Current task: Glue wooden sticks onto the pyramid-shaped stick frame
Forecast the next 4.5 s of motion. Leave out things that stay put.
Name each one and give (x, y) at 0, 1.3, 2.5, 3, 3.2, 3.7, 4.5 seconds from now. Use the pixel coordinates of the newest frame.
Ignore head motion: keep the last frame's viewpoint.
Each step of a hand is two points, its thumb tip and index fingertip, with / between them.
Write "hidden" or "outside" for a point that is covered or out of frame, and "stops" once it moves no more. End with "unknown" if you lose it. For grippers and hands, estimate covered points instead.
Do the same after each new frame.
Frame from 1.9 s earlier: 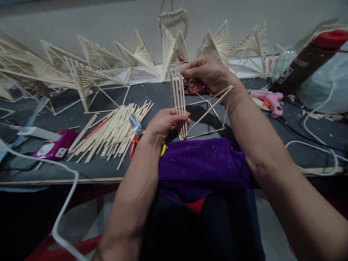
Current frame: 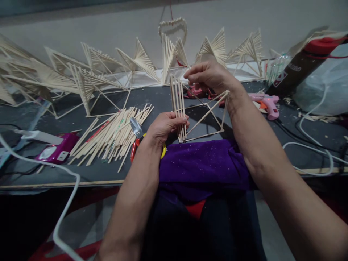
cutters with red and yellow handles: (139, 137) (139, 137) (139, 137) (139, 137) (139, 137) (139, 137) (151, 143)
left hand: (189, 120)/(188, 119) (189, 120)/(186, 118) (190, 120)/(188, 118) (190, 120)/(188, 120) (191, 120)/(188, 120) (192, 118)/(190, 118) (195, 116)/(192, 113)
right hand: (187, 81)/(186, 79) (270, 100)/(278, 104) (254, 106)/(255, 107) (244, 105)/(240, 110) (183, 172)/(185, 175) (165, 171)/(166, 170) (144, 158)/(145, 156)

